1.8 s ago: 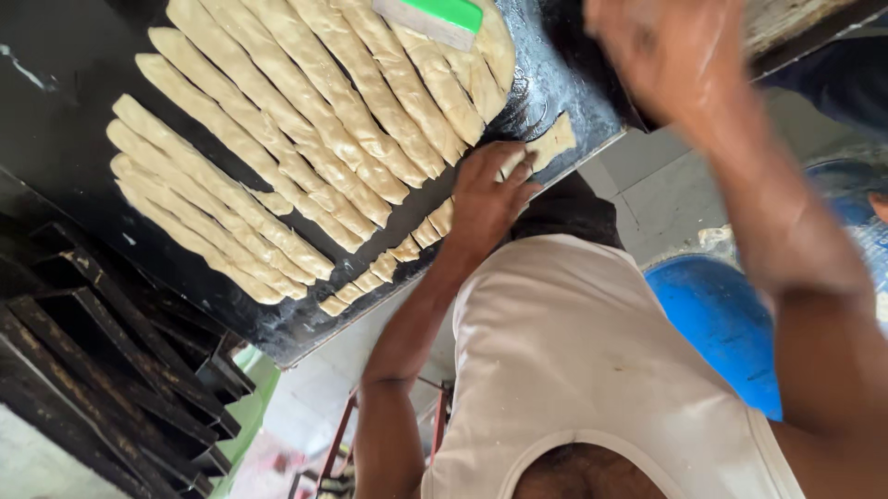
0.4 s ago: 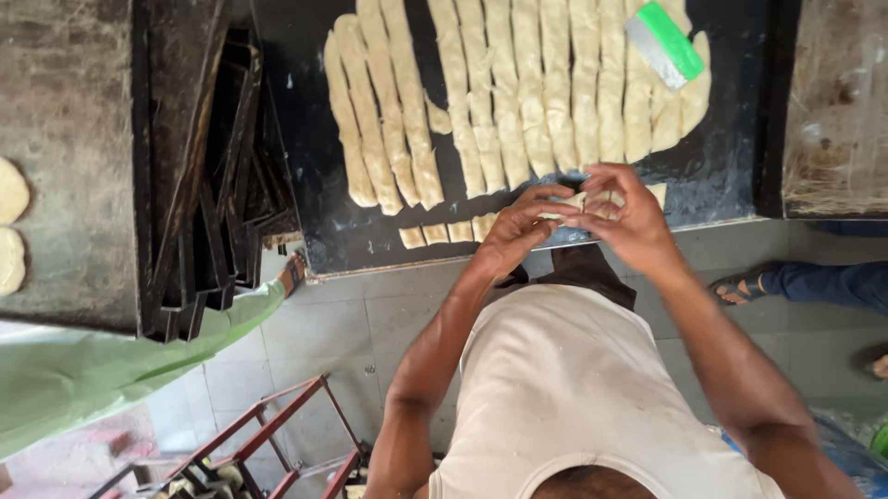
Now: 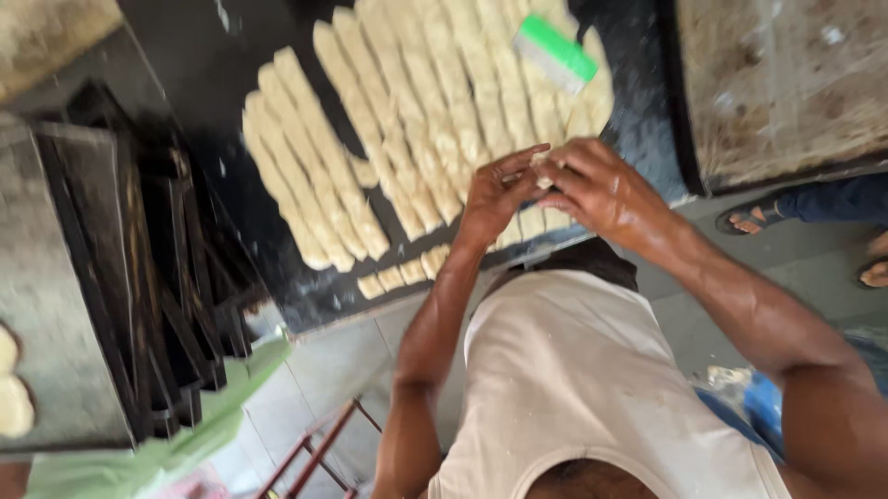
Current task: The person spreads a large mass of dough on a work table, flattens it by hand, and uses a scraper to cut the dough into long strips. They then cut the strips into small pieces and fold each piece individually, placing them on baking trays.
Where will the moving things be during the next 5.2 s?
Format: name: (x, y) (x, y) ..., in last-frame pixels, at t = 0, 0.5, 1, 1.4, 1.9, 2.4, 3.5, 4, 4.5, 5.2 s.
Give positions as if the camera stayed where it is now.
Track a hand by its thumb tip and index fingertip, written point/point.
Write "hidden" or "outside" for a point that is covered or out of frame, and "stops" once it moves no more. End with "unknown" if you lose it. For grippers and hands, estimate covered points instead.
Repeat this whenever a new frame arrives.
small dough piece: (588, 218) (588, 218) (588, 218) (531, 199) (560, 183) (537, 249) (620, 215) hidden hidden hidden
small dough piece: hidden (531, 228) (531, 228) (531, 228) hidden hidden hidden (516, 228) (505, 200) (503, 212)
left hand: (538, 173)/(548, 155) (580, 55)/(595, 11) (523, 201)/(524, 178) (524, 198)/(530, 187) (558, 190)/(556, 174) (539, 245)/(552, 220) (563, 221)/(580, 206) (523, 256)/(541, 236) (511, 212)/(510, 189) (510, 219)/(508, 201)

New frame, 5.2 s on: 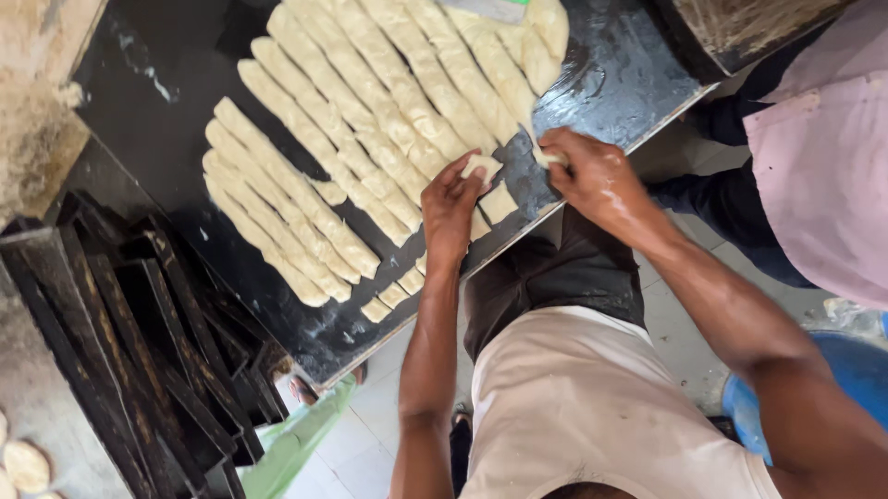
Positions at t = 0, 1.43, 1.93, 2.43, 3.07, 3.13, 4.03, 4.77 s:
small dough piece: (481, 169) (529, 159) outside hidden hidden hidden hidden hidden
small dough piece: (497, 204) (497, 204) (497, 204) (481, 197) (492, 169) (490, 162) (482, 178) (532, 120)
left hand: (482, 170)/(477, 153) (517, 164)/(515, 145) outside (482, 189)/(482, 174) (480, 169)/(474, 155) (481, 168)/(472, 153) (474, 204)/(466, 178) (523, 122)/(534, 104)
right hand: (548, 169)/(540, 138) (532, 164)/(521, 134) outside unknown

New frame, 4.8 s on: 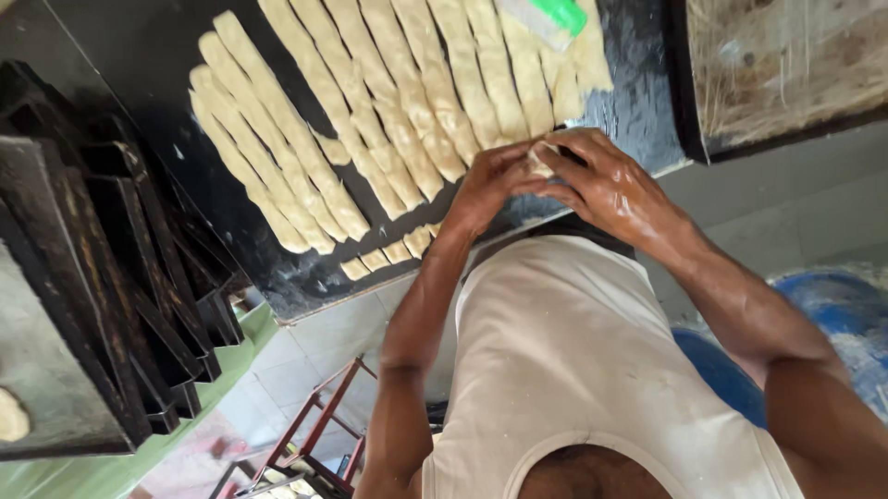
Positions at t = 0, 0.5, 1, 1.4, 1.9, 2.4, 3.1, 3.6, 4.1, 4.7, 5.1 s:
small dough piece: (541, 158) outside hidden hidden hidden hidden hidden hidden hidden hidden hidden
small dough piece: (467, 228) (467, 228) (463, 204) (476, 185) (494, 210) (489, 211) (525, 188) (634, 27) hidden hidden hidden
left hand: (534, 162)/(546, 144) (485, 127)/(500, 96) (461, 218)/(465, 204) (475, 196)/(471, 172) (498, 212)/(501, 192) (490, 225)/(487, 191) (523, 187)/(526, 163) (571, 112)/(595, 62) (434, 209)/(434, 195) (446, 224)/(437, 200) (434, 231)/(429, 214)
right hand: (550, 190)/(541, 159) outside outside (554, 122)/(553, 107) (607, 145)/(598, 133) (493, 213)/(484, 192) (531, 188)/(525, 173) (640, 41)/(646, 23) unknown

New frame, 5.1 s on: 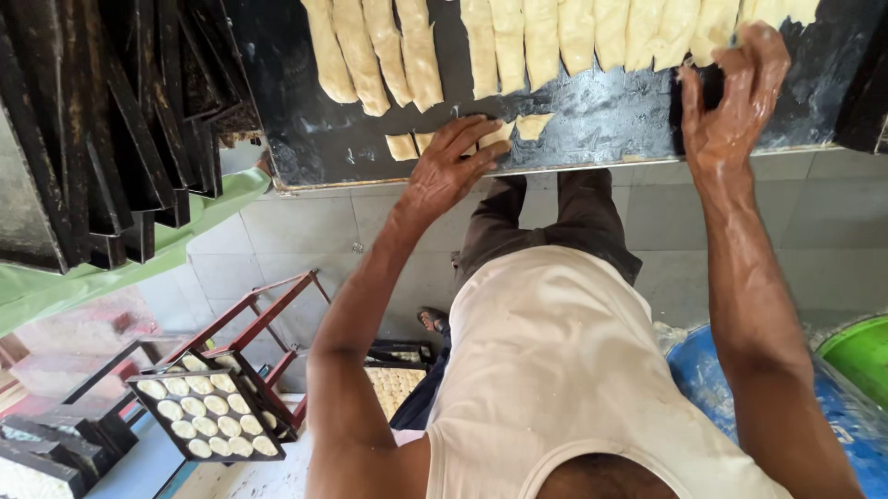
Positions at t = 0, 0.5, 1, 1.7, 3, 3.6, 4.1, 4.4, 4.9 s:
small dough piece: (533, 126) (463, 141) (529, 181) (686, 152) hidden hidden hidden hidden hidden
small dough piece: (425, 156) (425, 156) (425, 156) (425, 156) hidden (373, 142) (437, 137) (430, 146) (503, 114)
small dough piece: (401, 147) (401, 147) (401, 147) (401, 147) hidden (347, 141) (380, 148) stops
left hand: (491, 165)/(501, 142) (469, 144)/(468, 116) (533, 186)/(543, 136) (648, 146)/(665, 120) (433, 160)/(432, 137) (350, 144)/(343, 117) (450, 147)/(440, 111) (431, 156)/(427, 123) (496, 140)/(495, 92)
right hand: (685, 72)/(698, 59) (556, 144)/(546, 133) (536, 173)/(533, 155) (654, 154)/(674, 130) (802, 41)/(803, 32) (399, 158)/(392, 139) (459, 122)/(453, 116) unknown

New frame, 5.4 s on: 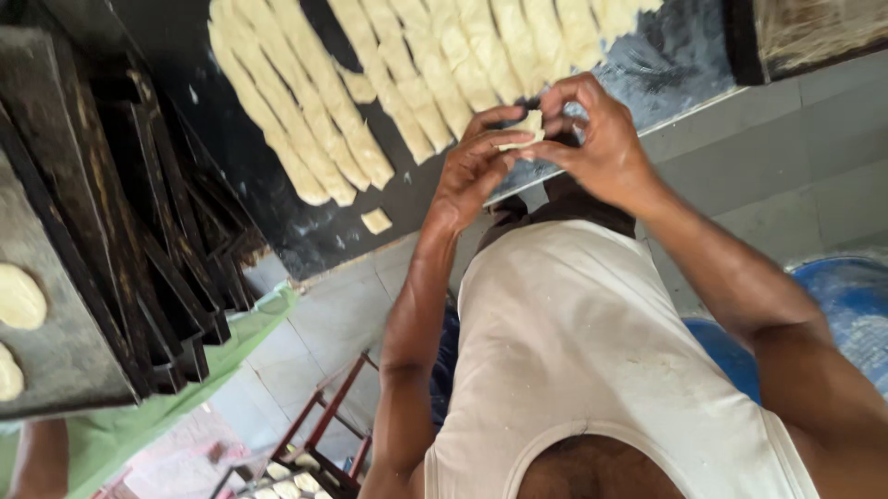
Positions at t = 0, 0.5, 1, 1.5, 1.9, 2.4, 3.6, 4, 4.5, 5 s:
small dough piece: (523, 133) (667, 38) outside outside outside outside outside outside hidden hidden
small dough piece: (376, 220) (376, 220) (379, 223) (383, 226) (439, 182) (518, 174) (675, 94) outside hidden hidden
left hand: (518, 163)/(527, 135) (617, 76)/(626, 52) (406, 100)/(402, 78) (385, 227)/(373, 223) (427, 180)/(439, 170) (520, 176)/(532, 148) (635, 120)/(659, 94) (547, 50)/(561, 22) (382, 221)/(381, 206) (356, 297)/(351, 282)
right hand: (535, 161)/(541, 138) (643, 89)/(645, 69) outside (609, 65)/(608, 43) (622, 65)/(618, 50) (533, 179)/(532, 135) (659, 117)/(671, 91) outside (532, 1)/outside (336, 78)/(319, 37)

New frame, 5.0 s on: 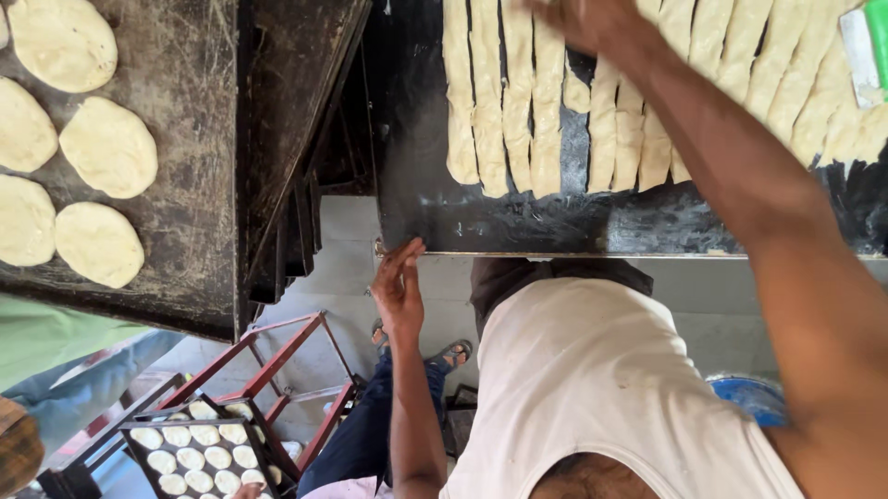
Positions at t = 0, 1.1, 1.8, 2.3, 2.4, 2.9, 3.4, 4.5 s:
green-handled dough scraper: (869, 53) hidden hidden hidden hidden hidden hidden (724, 136)
long dough strip: (548, 97) (587, 143) (657, 190) (666, 190) (689, 195) (660, 199) (665, 189) (702, 206)
left hand: (415, 253)/(419, 236) (531, 114)/(527, 79) (586, 205)/(600, 183) (657, 215)/(678, 177) (687, 215)/(717, 179) (597, 214)/(616, 174) (522, 230)/(534, 193) (534, 227)/(536, 185)
right hand: (538, 34)/outside (623, 198)/(612, 135) (765, 239)/(783, 205) (773, 237)/(811, 192) (765, 231)/(782, 205) (654, 257)/(726, 188) (557, 277)/(589, 196) (704, 137)/(754, 91)

